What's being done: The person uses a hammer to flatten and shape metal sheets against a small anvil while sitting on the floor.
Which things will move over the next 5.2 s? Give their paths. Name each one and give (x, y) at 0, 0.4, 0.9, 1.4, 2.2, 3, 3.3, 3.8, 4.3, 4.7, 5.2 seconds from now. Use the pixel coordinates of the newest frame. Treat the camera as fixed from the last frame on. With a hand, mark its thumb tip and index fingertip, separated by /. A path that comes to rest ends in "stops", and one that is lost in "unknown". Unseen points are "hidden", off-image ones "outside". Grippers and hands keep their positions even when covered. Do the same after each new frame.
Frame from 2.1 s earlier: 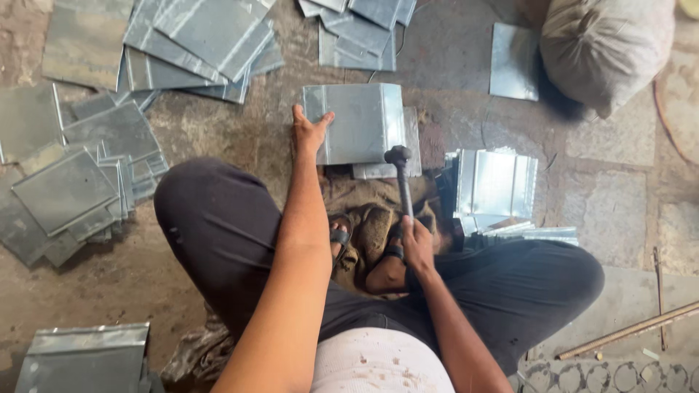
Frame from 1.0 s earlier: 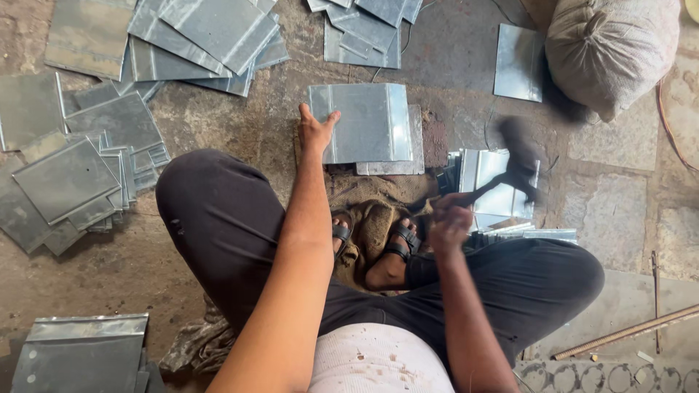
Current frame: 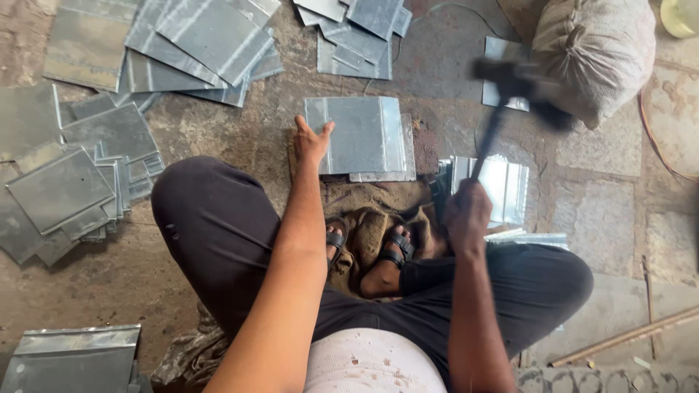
hammer: (497, 118) (404, 163) (516, 166) (558, 123) (595, 197) (454, 149) (454, 108) (439, 124) (422, 133) (401, 153) (399, 174)
galvanized metal sheet with creases: (355, 134) (355, 133) (360, 140) (360, 138) (360, 149) (356, 152) (357, 153) (358, 136) (357, 135) (351, 130) (348, 124)
left hand: (332, 121)/(305, 117) (332, 121)/(304, 117) (333, 127)/(302, 120) (335, 127)/(305, 122) (337, 138)/(309, 137) (333, 141)/(304, 138) (334, 139)/(303, 136) (329, 126)/(298, 125) (331, 128)/(302, 129) (328, 125)/(300, 130) (321, 119)/(294, 127)
right hand: (472, 186)/(458, 196) (420, 187)/(411, 198) (459, 191)/(441, 192) (507, 188)/(481, 185) (498, 191)/(477, 185) (435, 176)/(424, 181) (443, 163)/(430, 177) (435, 173)/(424, 185) (422, 180)/(415, 196) (411, 194)/(407, 205) (409, 200)/(407, 211)

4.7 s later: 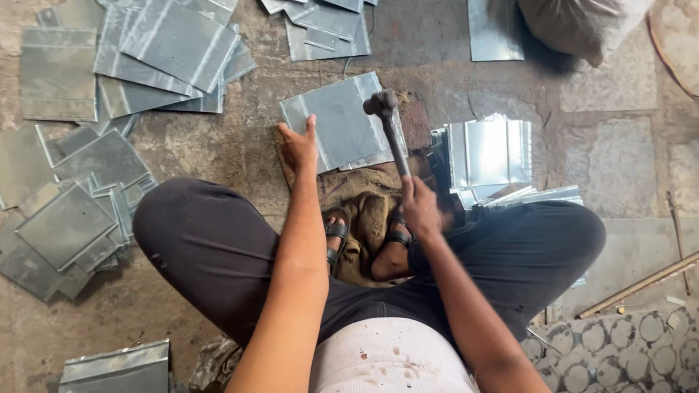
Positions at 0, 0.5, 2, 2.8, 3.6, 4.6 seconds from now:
hammer: (392, 139) (393, 160) (394, 169) (394, 169) (394, 169) (399, 164)
galvanized metal sheet with creases: (337, 122) (333, 116) (201, 54) stops
galvanized metal sheet with creases: (489, 153) (489, 153) (489, 153) (489, 153) (498, 96) (337, 122)
left hand: (316, 119)/(289, 128) (308, 114)/(283, 126) (282, 121)/(276, 119) (341, 135)/(339, 129) (330, 134)/(332, 138) (302, 151)/(282, 139)
right hand: (407, 179)/(406, 191) (406, 186)/(407, 197) (415, 177)/(418, 180) (469, 185)/(470, 192) (485, 134)/(491, 139) (395, 186)/(393, 185)

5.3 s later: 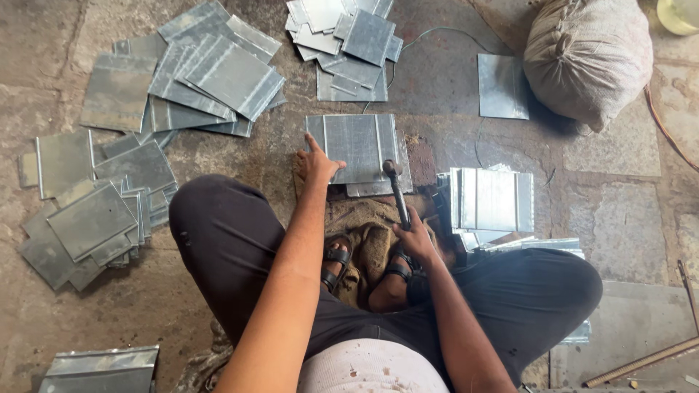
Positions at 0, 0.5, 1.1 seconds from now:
hammer: (398, 194) (415, 191) (478, 187)
left hand: (347, 163)/(304, 131) (375, 148)/(364, 131) (372, 150)/(369, 130)
right hand: (394, 225)/(404, 206) (412, 205)/(407, 217) (455, 206)/(440, 210)

